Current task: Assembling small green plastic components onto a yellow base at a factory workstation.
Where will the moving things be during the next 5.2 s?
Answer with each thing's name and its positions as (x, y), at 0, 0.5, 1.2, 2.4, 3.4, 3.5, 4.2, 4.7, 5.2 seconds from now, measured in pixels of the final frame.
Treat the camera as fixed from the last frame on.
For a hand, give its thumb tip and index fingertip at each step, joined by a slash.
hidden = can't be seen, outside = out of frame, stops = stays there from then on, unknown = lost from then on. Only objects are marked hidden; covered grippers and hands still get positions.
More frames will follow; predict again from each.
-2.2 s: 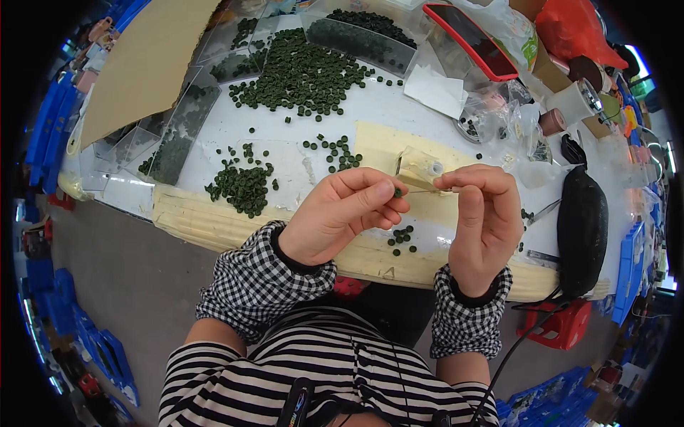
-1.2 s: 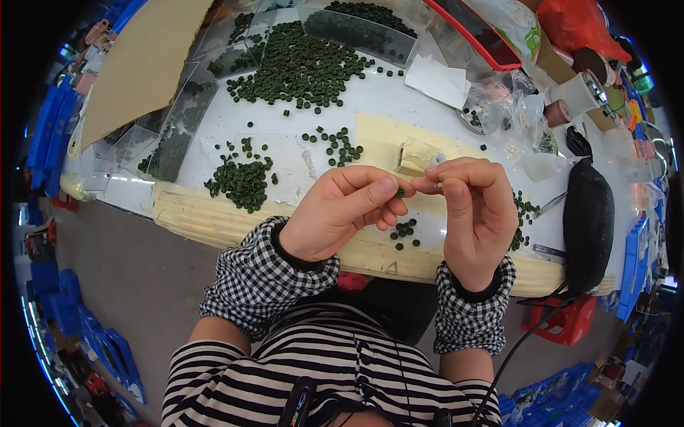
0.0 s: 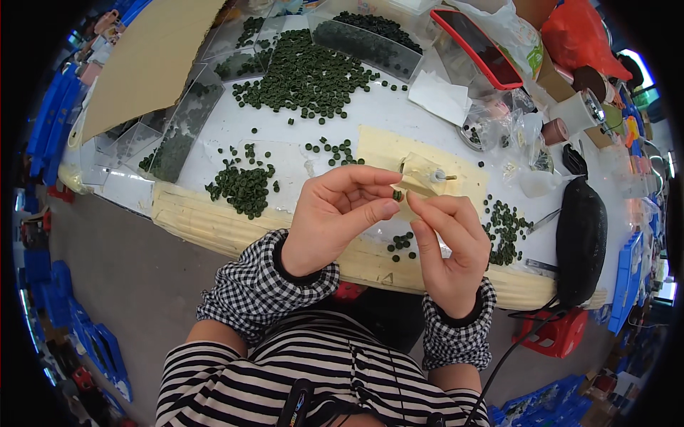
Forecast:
small green plastic cap: (398, 195) (401, 196) (400, 202) (400, 200) (401, 200) (401, 201) (356, 186) (356, 186) hidden
small green plastic cap: hidden hidden hidden hidden hidden hidden (392, 247) (393, 218) (393, 182)
left hand: (389, 208)/(394, 180) (388, 209)/(395, 189) (386, 212)/(395, 195) (387, 211)/(395, 193) (387, 211)/(397, 192) (388, 213)/(398, 191) (380, 248)/(386, 235) (387, 256)/(392, 248) (379, 183)/(400, 170)
right hand: (411, 223)/(412, 195) (407, 222)/(409, 194) (405, 227)/(404, 201) (405, 231)/(404, 199) (406, 227)/(408, 198) (406, 227)/(408, 198) (435, 219)/(443, 192) (446, 212)/(452, 186) (466, 180)/(474, 166)

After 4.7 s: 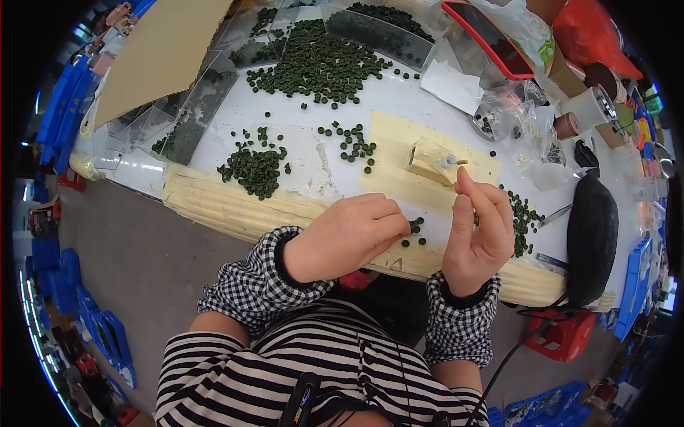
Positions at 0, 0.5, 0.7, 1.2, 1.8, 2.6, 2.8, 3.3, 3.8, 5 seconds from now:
thin needle applicator with tan handle: (460, 161) (460, 161) (455, 161) (440, 183) (438, 180) (453, 162) (458, 164) stops
small green plastic cap: (403, 201) (403, 165) (405, 170) (408, 182) (407, 182) (405, 176) (405, 177) (407, 181) (407, 183) (377, 167)
left hand: (397, 242)/(402, 234) (390, 165)/(410, 153) (390, 167)/(412, 159) (392, 170)/(418, 179) (392, 170)/(417, 177) (395, 181)/(405, 157) (393, 182)/(398, 166) (393, 190)/(402, 171) (394, 192)/(404, 175) (403, 239)/(410, 225)
right hand: (456, 197)/(462, 170) (476, 166)/(484, 153) (465, 166)/(470, 155) (460, 175)/(457, 169) (451, 175)/(451, 169) (467, 163)/(474, 150) (437, 195)/(441, 173) (412, 206)/(414, 178) (408, 207)/(412, 178) (462, 196)/(467, 174)

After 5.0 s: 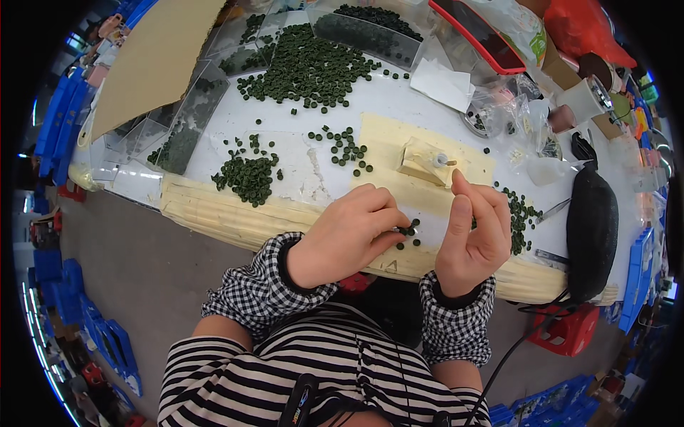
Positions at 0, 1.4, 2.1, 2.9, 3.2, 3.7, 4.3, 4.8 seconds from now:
thin needle applicator with tan handle: (450, 162) (423, 186) (421, 183) (446, 159) stops
small green plastic cap: (404, 231) (397, 188) (397, 186) (393, 182) (389, 183) (391, 183) (391, 187) (393, 188)
left hand: (398, 240)/(404, 226) (377, 179)/(402, 175) (375, 180)/(399, 173) (379, 186)/(389, 167) (378, 190)/(386, 173) (377, 193)/(383, 172) (379, 198)/(387, 182) (380, 199)/(386, 183)
right hand: (454, 195)/(458, 173) (441, 181)/(442, 175) (434, 180)/(434, 174) (457, 161)/(463, 152) (433, 186)/(436, 168) (398, 209)/(397, 180) (397, 212)/(392, 186) unknown

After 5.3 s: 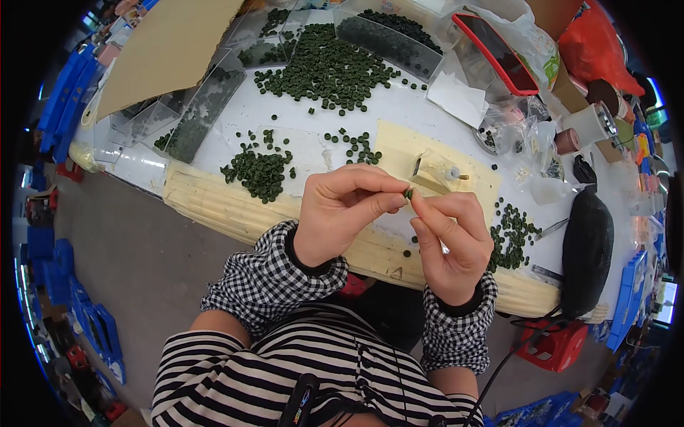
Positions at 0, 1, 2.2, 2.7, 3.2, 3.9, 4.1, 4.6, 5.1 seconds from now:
thin needle applicator with tan handle: (462, 176) (462, 176) (478, 181) (446, 206) (444, 203) (460, 173) stops
small green plastic cap: hidden hidden (406, 188) (416, 204) (412, 198) (407, 188) stops
left hand: (394, 204)/(403, 185) (363, 184)/(373, 172) (391, 186)/(411, 180) (400, 195)/(420, 198) unknown
right hand: (410, 220)/(413, 191) (450, 207)/(459, 184) (483, 190)/(490, 181) (462, 205)/(459, 193) (460, 202)/(457, 193) (465, 179)/(474, 167) (463, 191)/(471, 174) (412, 214)/(413, 189) (409, 218)/(409, 191)

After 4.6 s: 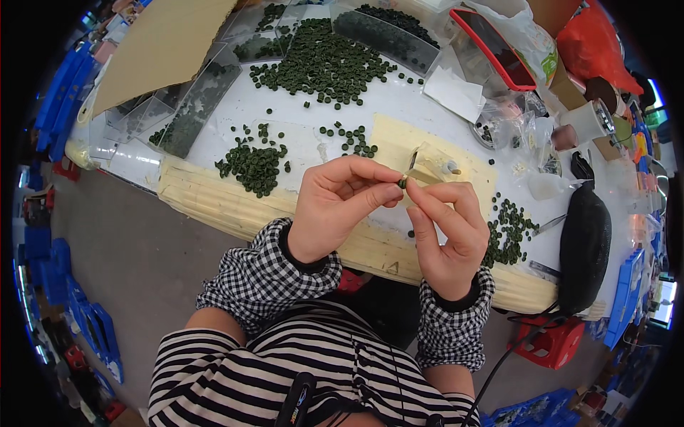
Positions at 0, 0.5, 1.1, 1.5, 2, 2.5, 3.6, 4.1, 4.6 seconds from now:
small green plastic cap: (403, 183) (402, 184) (403, 185) (403, 187) (403, 186) (404, 184) (332, 172) stops
small green plastic cap: hidden hidden hidden hidden hidden hidden (414, 230) (425, 210) (410, 183)
left hand: (388, 193)/(394, 174) (389, 193)/(396, 178) (390, 196)/(397, 178) (390, 196)/(398, 180) (391, 195)/(400, 180) (391, 194)/(400, 178) (408, 239)/(408, 227) (415, 214)/(428, 201) (393, 174)/(416, 181)
right hand: (408, 208)/(409, 182) (405, 212)/(406, 184) (406, 215)/(407, 186) (405, 217)/(405, 186) (407, 216)/(407, 186) (413, 211)/(414, 182) (469, 191)/(479, 169) (457, 175)/(465, 162) (457, 169)/(464, 158)

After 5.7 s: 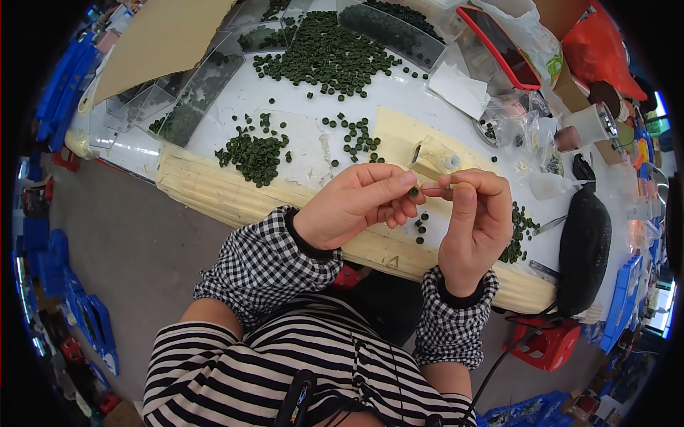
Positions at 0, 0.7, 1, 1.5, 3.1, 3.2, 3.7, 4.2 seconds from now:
thin needle applicator with tan handle: (438, 189) (458, 165) stops
small green plastic cap: (414, 192) (410, 188) (409, 186) (408, 185) (409, 174) stops
left hand: (403, 172)/(415, 198) (397, 167)/(412, 194) (395, 167)/(410, 189) (395, 168)/(409, 188) (397, 186)/(404, 167) (397, 188)/(404, 168) (394, 187)/(402, 173) (395, 190)/(404, 174)
right hand: (465, 186)/(457, 179) (468, 167)/(476, 161) (410, 236)/(421, 228) (432, 207)/(440, 195) (412, 201)/(418, 174) unknown

